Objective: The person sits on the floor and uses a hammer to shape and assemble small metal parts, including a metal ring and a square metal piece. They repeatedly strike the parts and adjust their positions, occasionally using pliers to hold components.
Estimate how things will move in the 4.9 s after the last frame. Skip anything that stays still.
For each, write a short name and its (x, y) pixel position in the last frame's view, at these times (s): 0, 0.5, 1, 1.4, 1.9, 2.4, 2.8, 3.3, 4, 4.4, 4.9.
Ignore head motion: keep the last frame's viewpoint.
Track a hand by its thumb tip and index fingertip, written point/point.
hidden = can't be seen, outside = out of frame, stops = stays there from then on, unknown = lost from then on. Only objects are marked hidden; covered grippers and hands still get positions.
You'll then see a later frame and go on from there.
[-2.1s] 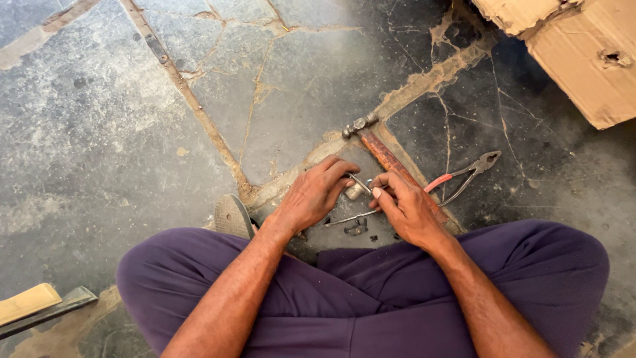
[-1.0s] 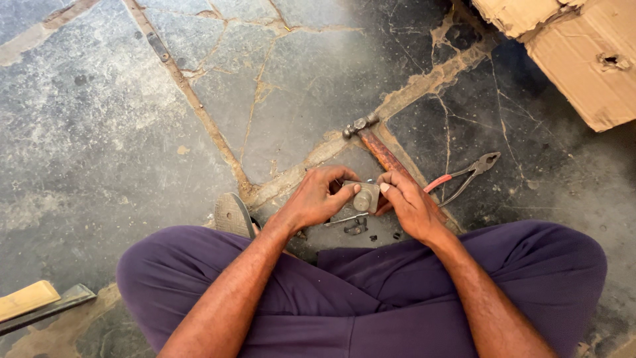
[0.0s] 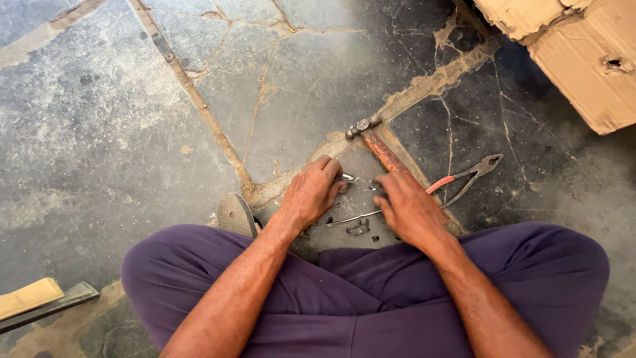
ball-peen hammer with wooden handle: (389, 160) (389, 160) (389, 160) (389, 160) (389, 160) (389, 160) (389, 160) (389, 160) (389, 162) (415, 161) (413, 212)
square metal plate with round cup: (346, 179) (343, 191) (342, 190) (347, 193) (349, 192) (351, 192) (354, 192) hidden hidden hidden hidden
thin metal punch rod: (359, 218) (365, 217) (397, 196) (385, 196) (372, 193) (374, 193) (371, 192) (366, 195) (365, 180) stops
left hand: (345, 184)/(338, 176) (345, 213)/(341, 190) (336, 198)/(349, 164) (342, 200)/(345, 180) (345, 199)/(349, 180) (345, 199)/(351, 179) (347, 203)/(357, 181) (361, 202)/(370, 180) (362, 188)/(361, 181) stops
right hand: (377, 200)/(377, 183) (385, 217)/(384, 209) (390, 200)/(394, 192) (387, 199)/(395, 190) (376, 194)/(381, 187) (378, 193)/(384, 187) (368, 193)/(378, 186) (362, 199)/(368, 189) (391, 193)/(404, 161) (407, 186)/(422, 159) (412, 250)/(433, 203)

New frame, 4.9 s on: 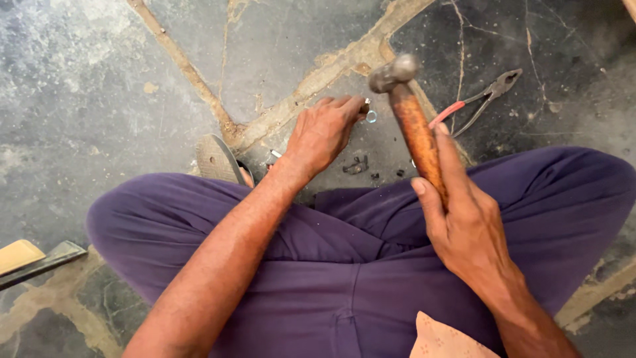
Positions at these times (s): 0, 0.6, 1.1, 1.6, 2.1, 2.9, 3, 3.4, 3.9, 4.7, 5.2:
ball-peen hammer with wooden handle: (418, 139) (495, 157) (422, 135) (403, 139) (411, 138) (411, 138) (409, 138) (400, 137) (399, 134) (430, 132) (423, 138)
thin metal punch rod: (365, 104) (368, 104) (357, 96) (355, 96) (353, 95) (354, 94) (356, 96) hidden hidden (345, 95) (344, 102)
left hand: (358, 117)/(361, 110) (358, 116)/(360, 111) (354, 109)/(356, 104) (353, 112)/(358, 104) (357, 109)/(355, 104) (357, 108)/(354, 105) (356, 110)/(355, 105) (354, 112)/(357, 107) (352, 113)/(357, 106) (351, 107)/(350, 103) (349, 114)/(348, 110)
right hand: (417, 182)/(444, 126) (447, 194)/(518, 133) (420, 181)/(450, 127) (406, 182)/(428, 126) (414, 183)/(437, 128) (413, 182)/(438, 128) (412, 183)/(437, 128) (409, 184)/(430, 128) (408, 180)/(427, 126) (427, 169)/(454, 119) (421, 175)/(445, 128)

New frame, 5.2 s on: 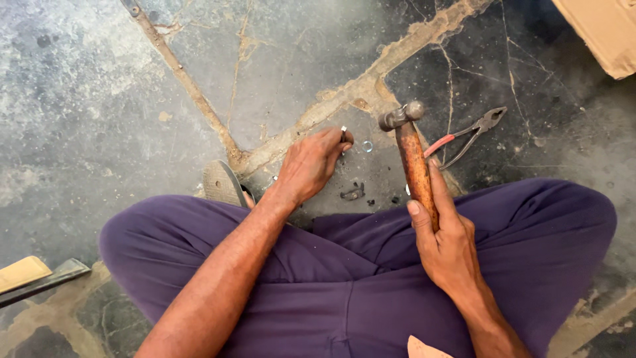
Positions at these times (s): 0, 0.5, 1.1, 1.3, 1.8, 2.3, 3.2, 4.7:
ball-peen hammer with wooden handle: (415, 169) (410, 171) (384, 178) (387, 178) (458, 198) (415, 171) (475, 191) (406, 171)
thin metal punch rod: (343, 134) (346, 138) (350, 140) (351, 141) (354, 143) (350, 138) (355, 145) (350, 146)
right hand: (414, 204)/(436, 161) (409, 207)/(430, 164) (389, 219)/(406, 169) (394, 221)/(410, 172) (436, 233)/(489, 183) (416, 212)/(441, 163) (457, 240)/(513, 186) (409, 212)/(430, 166)

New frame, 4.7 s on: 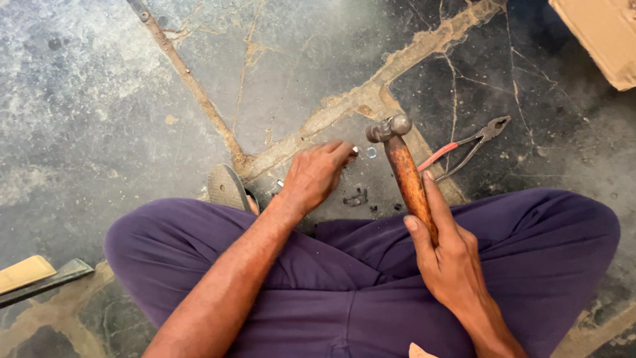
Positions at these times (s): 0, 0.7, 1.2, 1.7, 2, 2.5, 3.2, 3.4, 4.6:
ball-peen hammer with wooden handle: (408, 179) (386, 183) (385, 186) (419, 178) (404, 184) (382, 180) (391, 182) (409, 176) (395, 174)
thin metal punch rod: (354, 152) hidden hidden (345, 142) (350, 145) (348, 144) (347, 142) stops
right hand: (411, 219)/(432, 174) (395, 224)/(410, 176) (399, 226)/(412, 182) (418, 219)/(445, 172) (405, 226)/(429, 177) (391, 222)/(404, 174) (397, 224)/(414, 177) (412, 221)/(440, 171) (399, 213)/(420, 164)

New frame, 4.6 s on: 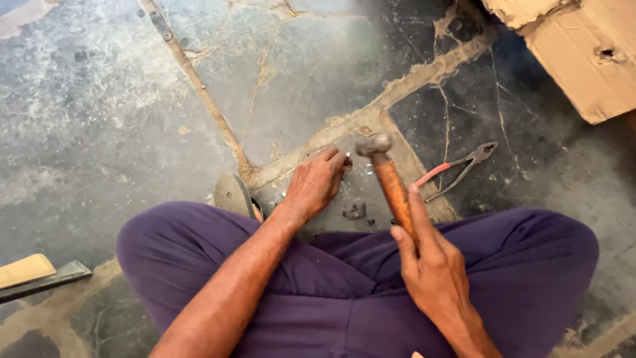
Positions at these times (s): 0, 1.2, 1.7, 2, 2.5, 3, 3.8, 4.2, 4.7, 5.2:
ball-peen hammer with wooden handle: (394, 191) (380, 201) (552, 213) (396, 201) (429, 195) (421, 193) (386, 200) (379, 195) (419, 200) (425, 185)
thin metal punch rod: (347, 157) hidden (353, 170) (350, 169) (340, 158) (338, 160) hidden hidden (350, 158) (327, 145)
left hand: (345, 167)/(346, 164) (345, 175)/(348, 168) (347, 178)/(348, 172) (346, 176)/(348, 170) (345, 167)/(342, 164) (344, 168)/(340, 164) (343, 174)/(343, 168) (343, 170)/(349, 158) (345, 169)/(347, 161) (337, 153)/(336, 150)
right hand: (396, 228)/(416, 183) (389, 239)/(404, 196) (450, 248)/(468, 201) (403, 244)/(419, 203) (428, 229)/(446, 195) (419, 228)/(437, 193) (391, 240)/(408, 195) (389, 235)/(401, 191) (404, 233)/(424, 184) (423, 205)/(429, 174)

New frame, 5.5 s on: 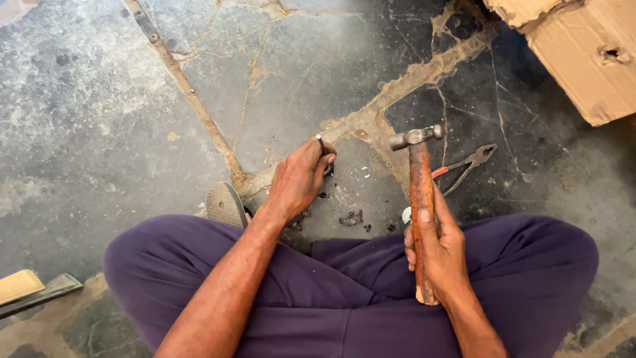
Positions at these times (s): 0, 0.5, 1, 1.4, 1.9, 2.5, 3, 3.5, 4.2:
ball-peen hammer with wooden handle: (421, 191) (416, 191) (394, 192) (375, 195) (496, 230) (422, 190) (417, 191) (417, 192) (386, 187)
thin metal punch rod: (322, 147) (326, 154) (339, 165) (340, 164) (340, 163) (322, 151) (322, 156) (323, 158) (334, 159)
left hand: (332, 156)/(329, 153) (334, 164)/(328, 163) (335, 174)/(335, 169) (335, 173)/(339, 163) (337, 173)/(336, 166) (331, 158)/(330, 156) (331, 164)/(327, 160) stops
right hand: (421, 210)/(427, 180) (417, 210)/(421, 181) (397, 231)/(418, 182) (382, 236)/(394, 189) (422, 245)/(456, 194) (422, 211)/(424, 183) (417, 211)/(417, 184) (416, 211)/(417, 183) (390, 226)/(409, 178)

